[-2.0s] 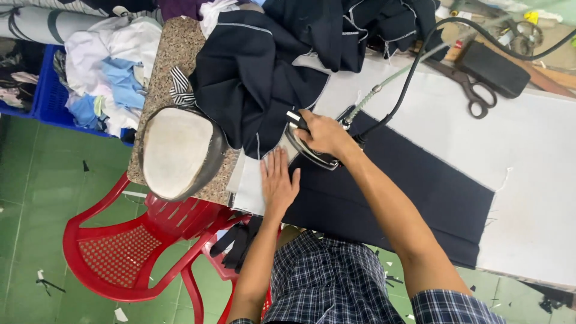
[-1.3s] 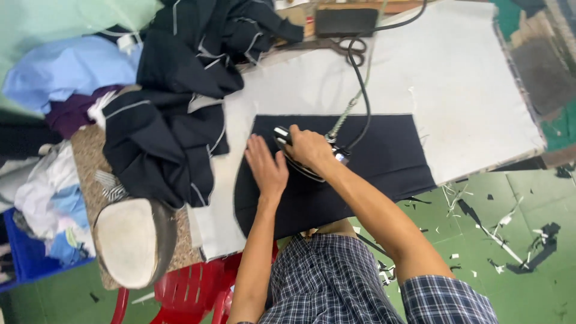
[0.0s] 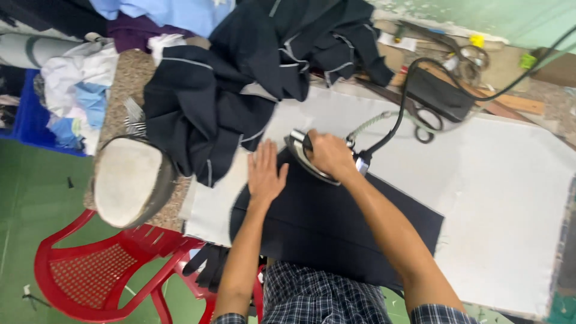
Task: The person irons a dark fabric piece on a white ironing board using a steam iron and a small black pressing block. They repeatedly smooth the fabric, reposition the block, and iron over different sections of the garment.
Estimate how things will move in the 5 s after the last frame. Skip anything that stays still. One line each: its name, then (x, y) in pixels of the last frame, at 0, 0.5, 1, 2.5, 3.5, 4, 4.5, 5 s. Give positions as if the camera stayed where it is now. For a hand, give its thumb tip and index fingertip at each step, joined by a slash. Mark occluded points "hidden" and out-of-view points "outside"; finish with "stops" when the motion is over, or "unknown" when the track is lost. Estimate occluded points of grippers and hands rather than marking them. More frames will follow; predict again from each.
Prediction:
steam iron with black handle: (322, 157) (318, 148) (431, 219) (450, 220) (452, 224) (452, 224) (449, 221) (434, 221)
black rectangular pressing block: (438, 94) (438, 94) (438, 94) (377, 191) (374, 193) (376, 194) (361, 194) (240, 183)
left hand: (288, 165)/(274, 144) (290, 165)/(274, 144) (291, 163)/(276, 143) (378, 208)/(388, 182) (383, 197)/(378, 179) (386, 199)/(379, 179) (376, 202)/(374, 182) (256, 188)/(243, 172)
right hand: (307, 154)/(313, 140) (306, 132)/(317, 126) (435, 208)/(444, 201) (460, 215)/(467, 207) (549, 122)/(566, 107) outside (464, 229)/(469, 199) (418, 222)/(436, 209)

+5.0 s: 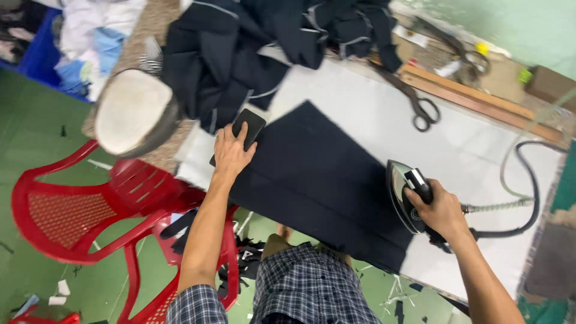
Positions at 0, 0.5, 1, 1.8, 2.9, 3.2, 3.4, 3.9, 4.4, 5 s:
steam iron with black handle: (419, 202) (293, 158) (301, 161) (356, 183) (377, 194) (376, 194) (377, 195) (374, 194) (370, 185) (366, 184)
black rectangular pressing block: (239, 137) (210, 201) (376, 230) (435, 242) (433, 237) stops
left hand: (255, 143)/(245, 124) (229, 203)/(213, 185) (390, 241)/(394, 222) (470, 263)/(458, 232) (469, 264)/(460, 232) stops
right hand: (404, 192)/(422, 186) (267, 161)/(276, 145) (279, 162)/(285, 148) (344, 189)/(349, 174) (365, 202)/(370, 184) (364, 201)/(371, 184) (365, 202)/(371, 186) (365, 198)/(371, 183) (359, 189)/(364, 175) (354, 189)/(358, 173)

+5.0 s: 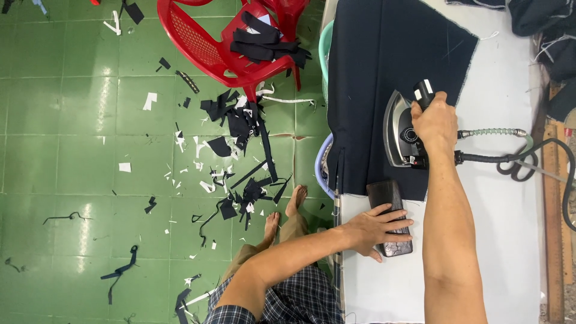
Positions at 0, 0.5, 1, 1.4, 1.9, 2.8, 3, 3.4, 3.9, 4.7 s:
steam iron with black handle: (413, 131) (412, 128) (426, 97) (447, 52) (460, 19) (447, 112) (449, 112) (452, 108) (453, 99) outside
left hand: (381, 262)/(409, 239) (380, 259)/(409, 237) (399, 156)/(403, 135) (422, 135)/(416, 105) (423, 126)/(421, 98) (432, 63)/(448, 42) (432, 63)/(446, 44) (432, 61)/(448, 41) (427, 57)/(446, 40) outside
right hand: (416, 105)/(434, 103) (418, 103)/(435, 102) (432, 71)/(447, 73) (451, 27)/(466, 30) outside (452, 95)/(462, 106) (455, 93)/(465, 103) (457, 90)/(467, 99) (459, 77)/(466, 95) outside

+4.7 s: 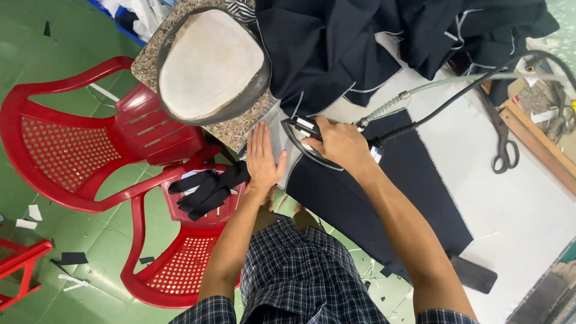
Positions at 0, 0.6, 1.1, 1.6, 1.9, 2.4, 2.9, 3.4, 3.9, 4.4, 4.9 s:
steam iron with black handle: (324, 144) (320, 139) (417, 193) (467, 213) (463, 211) (465, 211) (472, 212) (445, 198) (416, 120) (425, 120) (442, 201)
black rectangular pressing block: (466, 272) (466, 272) (466, 272) (466, 272) (466, 272) (466, 272) (444, 273) (350, 186) (355, 130) (363, 127) (396, 156)
left hand: (286, 151)/(268, 127) (284, 152)/(266, 128) (381, 155)/(376, 127) (380, 155)/(375, 128) (379, 155)/(375, 130) (445, 286)/(455, 276) (443, 282)/(454, 274) (353, 200)/(358, 175) (358, 146)/(373, 125) (367, 146)/(378, 122) (391, 173)/(415, 160)
right hand: (306, 142)/(320, 124) (302, 132)/(310, 114) (410, 178)/(422, 172) (465, 196)/(474, 195) (461, 193)/(471, 192) (462, 195)/(469, 191) (472, 193)/(470, 191) (432, 186)/(432, 171) (405, 102)/(421, 104) (428, 96)/(438, 104) (451, 183)/(457, 190)

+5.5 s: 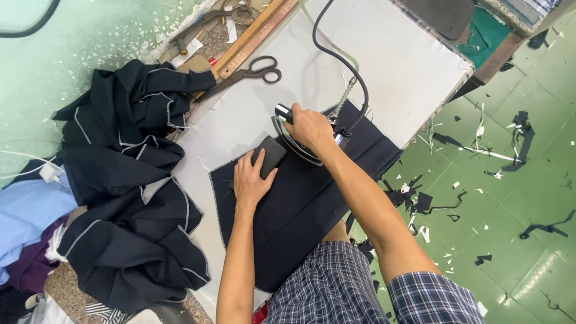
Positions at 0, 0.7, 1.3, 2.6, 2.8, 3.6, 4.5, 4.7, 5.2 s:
steam iron with black handle: (307, 134) (305, 138) (304, 139) (321, 125) (326, 113) (330, 109) stops
black rectangular pressing block: (259, 163) (258, 167) (257, 169) (254, 188) (255, 192) (263, 192) stops
left hand: (276, 169)/(263, 150) (272, 168)/(261, 153) (268, 167)/(260, 155) (270, 188)/(251, 178) (271, 186)/(253, 182) (325, 128)/(316, 122) (324, 120)/(325, 121) (322, 120)/(322, 123) (278, 178)/(254, 180)
right hand: (283, 127)/(298, 120) (284, 128)/(297, 121) (283, 131)/(297, 122) (310, 134)/(303, 120) (308, 125)/(306, 107) (312, 120)/(310, 106) (315, 116)/(311, 107) stops

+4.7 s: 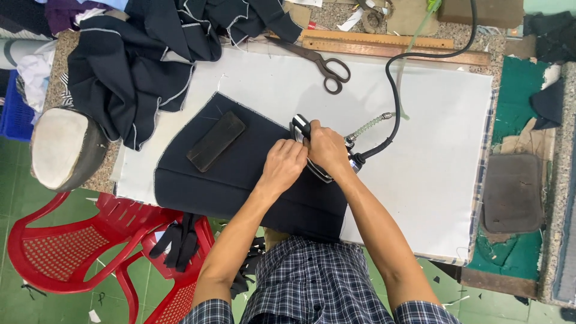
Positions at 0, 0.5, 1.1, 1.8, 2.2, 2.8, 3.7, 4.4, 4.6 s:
steam iron with black handle: (321, 149) (323, 150) (356, 166) (363, 171) (364, 173) (350, 170) (205, 91) (233, 108) (267, 121)
black rectangular pressing block: (216, 141) (218, 142) (201, 143) (200, 145) (201, 144) (203, 147) (178, 146) (168, 143) (168, 143)
left hand: (305, 151)/(304, 152) (239, 147)/(223, 128) (216, 146)/(198, 132) (214, 145)/(197, 134) (214, 146)/(197, 134) (216, 155)/(201, 138) (190, 145)/(170, 134) (207, 122)/(191, 106) (248, 118)/(239, 97)
right hand: (306, 143)/(314, 136) (305, 144)/(315, 136) (338, 158)/(350, 149) (348, 166)/(358, 156) (349, 169)/(357, 159) (331, 169)/(340, 157) (192, 90)/(201, 78) (219, 101)/(230, 93) (256, 114)/(268, 108)

